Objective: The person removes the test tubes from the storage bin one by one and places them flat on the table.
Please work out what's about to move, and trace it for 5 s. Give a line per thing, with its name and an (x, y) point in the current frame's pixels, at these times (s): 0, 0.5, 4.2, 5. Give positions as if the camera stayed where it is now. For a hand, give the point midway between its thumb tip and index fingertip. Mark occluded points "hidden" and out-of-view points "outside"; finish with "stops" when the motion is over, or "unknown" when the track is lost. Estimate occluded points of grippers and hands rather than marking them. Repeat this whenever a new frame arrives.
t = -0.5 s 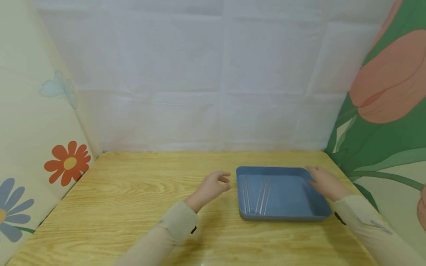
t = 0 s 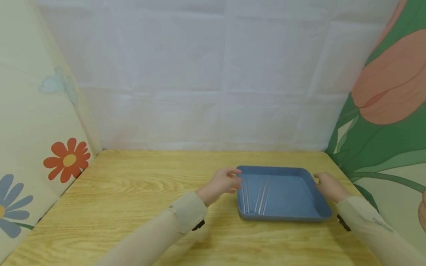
left hand: (235, 177) (243, 181) (263, 196) (263, 185)

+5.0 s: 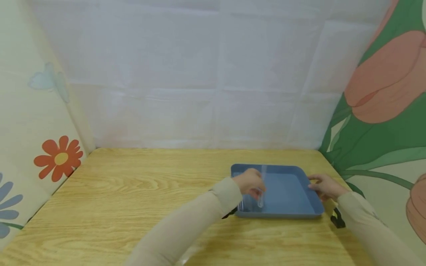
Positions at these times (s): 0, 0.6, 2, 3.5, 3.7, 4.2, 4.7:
clear glass test tube: (262, 187) (247, 186) (221, 188) (209, 187) stops
left hand: (257, 183) (247, 182) (223, 182) (212, 183) (210, 184) (207, 185) (205, 186)

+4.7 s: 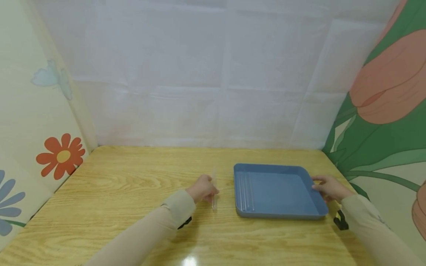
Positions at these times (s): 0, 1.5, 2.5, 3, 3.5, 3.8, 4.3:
left hand: (208, 186) (210, 192) (209, 177) (222, 179) (233, 180) (235, 181) (241, 181)

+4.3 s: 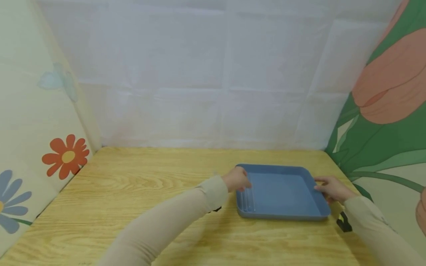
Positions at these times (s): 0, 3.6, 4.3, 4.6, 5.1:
clear glass test tube: (252, 194) (264, 189) (259, 188) (256, 188) (247, 187)
left hand: (242, 182) (258, 197) (254, 186) (251, 186) (242, 185)

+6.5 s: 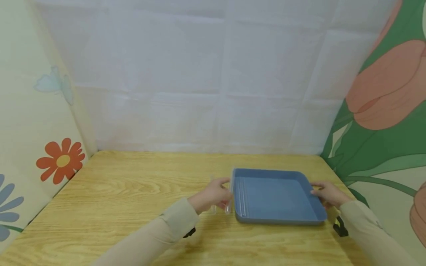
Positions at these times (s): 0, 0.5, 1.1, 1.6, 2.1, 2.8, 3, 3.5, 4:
clear glass test tube: (230, 191) (224, 191) (214, 192) (208, 192) (201, 193) stops
left hand: (224, 189) (218, 189) (209, 189) (204, 191) (196, 191) (193, 192) (192, 193) (193, 201) (194, 201)

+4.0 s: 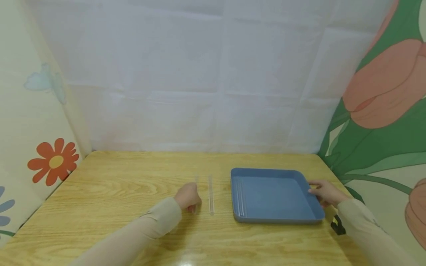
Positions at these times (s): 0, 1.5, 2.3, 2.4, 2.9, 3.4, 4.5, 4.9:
left hand: (191, 201) (198, 189) (219, 189) (221, 189) (232, 190) (236, 192) (243, 196) (249, 197)

